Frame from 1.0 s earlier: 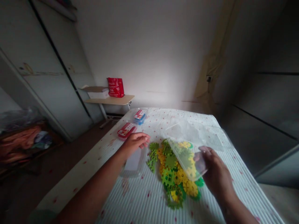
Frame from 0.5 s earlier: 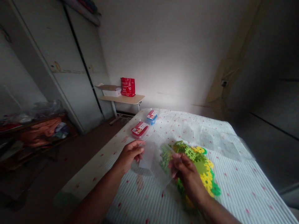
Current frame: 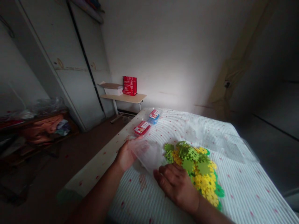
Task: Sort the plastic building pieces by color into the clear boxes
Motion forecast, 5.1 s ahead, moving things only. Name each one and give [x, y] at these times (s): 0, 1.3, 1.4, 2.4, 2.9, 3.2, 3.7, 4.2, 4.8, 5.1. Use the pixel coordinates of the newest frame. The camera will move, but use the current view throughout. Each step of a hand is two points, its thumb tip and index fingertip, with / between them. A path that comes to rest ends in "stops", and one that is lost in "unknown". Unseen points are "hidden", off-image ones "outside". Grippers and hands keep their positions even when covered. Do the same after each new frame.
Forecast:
clear plastic lid with label: [147, 155] [149, 156] [149, 156] [128, 161] [132, 162] stops
stack of clear plastic lids: [149, 156] [149, 159] [149, 159] [128, 164] [132, 164] stops
clear plastic box: [143, 130] [143, 130] [143, 130] [143, 130] [144, 130] [144, 130] [174, 153] [188, 150] [174, 150] [173, 152]
clear plastic lid with red label: [142, 127] [142, 127] [142, 127] [142, 127] [143, 126] [143, 127] [174, 144] [189, 142] [176, 143] [176, 146]
left hand: [135, 139]/[143, 137] [140, 151]/[142, 145] [140, 152]/[142, 145] [124, 150]/[124, 143] [146, 138]/[140, 126] [145, 137]/[141, 127] [158, 152]/[167, 143] [175, 137]/[174, 133] [168, 143]/[169, 138] [166, 143]/[170, 139]
right hand: [160, 178]/[154, 174] [149, 176]/[151, 179] [152, 172]/[153, 175] [140, 182]/[137, 170] [164, 181]/[157, 175] [174, 179]/[168, 175] [196, 167]/[197, 142] [202, 165]/[207, 152] [191, 160]/[190, 156] [188, 166]/[183, 166]

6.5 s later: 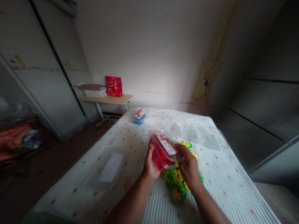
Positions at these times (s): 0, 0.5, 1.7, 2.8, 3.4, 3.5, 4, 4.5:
clear plastic box: [162, 154] [158, 153] [168, 144] [158, 141] [178, 154] [179, 153] [173, 148] [160, 126]
clear plastic lid with red label: [166, 146] [189, 133] [186, 143] [196, 139] [196, 139] [198, 138] [188, 141] [218, 139]
left hand: [152, 143]/[159, 140] [155, 142]/[159, 141] [171, 129]/[161, 123] [160, 126]/[153, 120] [171, 144]/[168, 136] [173, 148]/[165, 136] [166, 156]/[164, 160] [152, 122]/[153, 124]
right hand: [177, 155]/[173, 145] [197, 145]/[193, 140] [195, 153]/[191, 150] [199, 151]/[193, 152] [195, 154]/[192, 157] [197, 154]/[194, 154] [198, 157]/[194, 145] [216, 150]/[208, 150]

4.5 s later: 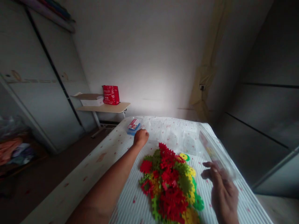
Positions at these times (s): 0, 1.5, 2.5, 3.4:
clear plastic lid with label: [93, 194] [93, 194] [93, 194] [114, 161]
stack of clear plastic lids: [92, 197] [92, 197] [92, 197] [114, 163]
clear plastic lid with red label: [215, 153] [173, 153] [98, 184] [118, 156]
left hand: [146, 133]/[147, 135] [150, 152]/[156, 142] [75, 196]/[75, 183] [115, 177]/[117, 156]
right hand: [213, 168]/[205, 166] [183, 167]/[184, 175] [165, 171]/[163, 169] [164, 174]/[162, 173]

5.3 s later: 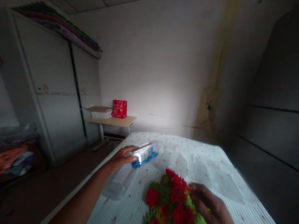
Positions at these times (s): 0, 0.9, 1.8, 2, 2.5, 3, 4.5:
clear plastic box: [144, 157] [175, 209] [168, 204] [170, 204] [164, 200] [165, 197] [164, 181]
clear plastic lid with red label: [143, 149] [179, 193] [180, 196] [186, 187] [182, 187] [195, 179] [196, 178]
left hand: [135, 158]/[139, 149] [152, 186]/[157, 175] [164, 201]/[162, 180] [164, 202]/[163, 182] [158, 198]/[159, 179] [152, 184]/[155, 176] [162, 168]/[154, 156]
right hand: [193, 198]/[188, 188] [203, 216]/[198, 214] [203, 222]/outside [211, 217]/[204, 219] [195, 215]/[185, 195] [205, 203]/[195, 192] [205, 202]/[197, 191]

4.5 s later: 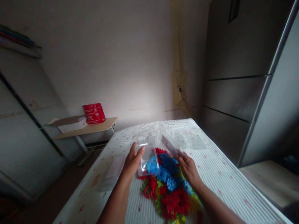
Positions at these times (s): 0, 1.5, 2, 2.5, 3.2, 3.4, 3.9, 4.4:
clear plastic box: [148, 157] hidden [131, 143] [133, 144] stops
clear plastic lid with red label: [169, 144] [169, 143] [169, 142] [170, 141] [166, 142] [156, 155] [120, 164] [111, 166]
right hand: [177, 156]/[173, 153] [179, 155]/[177, 152] [179, 155]/[178, 153] [183, 155]/[180, 155] [178, 155]/[177, 155] [172, 154]/[172, 154] [144, 150]/[143, 147] [166, 153]/[164, 152]

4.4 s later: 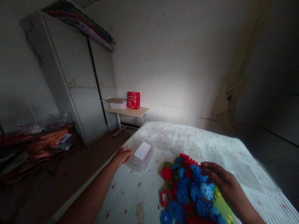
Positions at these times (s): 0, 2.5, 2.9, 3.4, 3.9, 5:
bunch of mixed-color building pieces: [189, 190] [192, 197] [193, 197] [193, 197] [192, 197] [192, 191]
right hand: [206, 169]/[200, 166] [201, 192]/[201, 187] [204, 177]/[208, 174] [189, 169]/[188, 157] [210, 183]/[209, 170] [199, 196]/[192, 171]

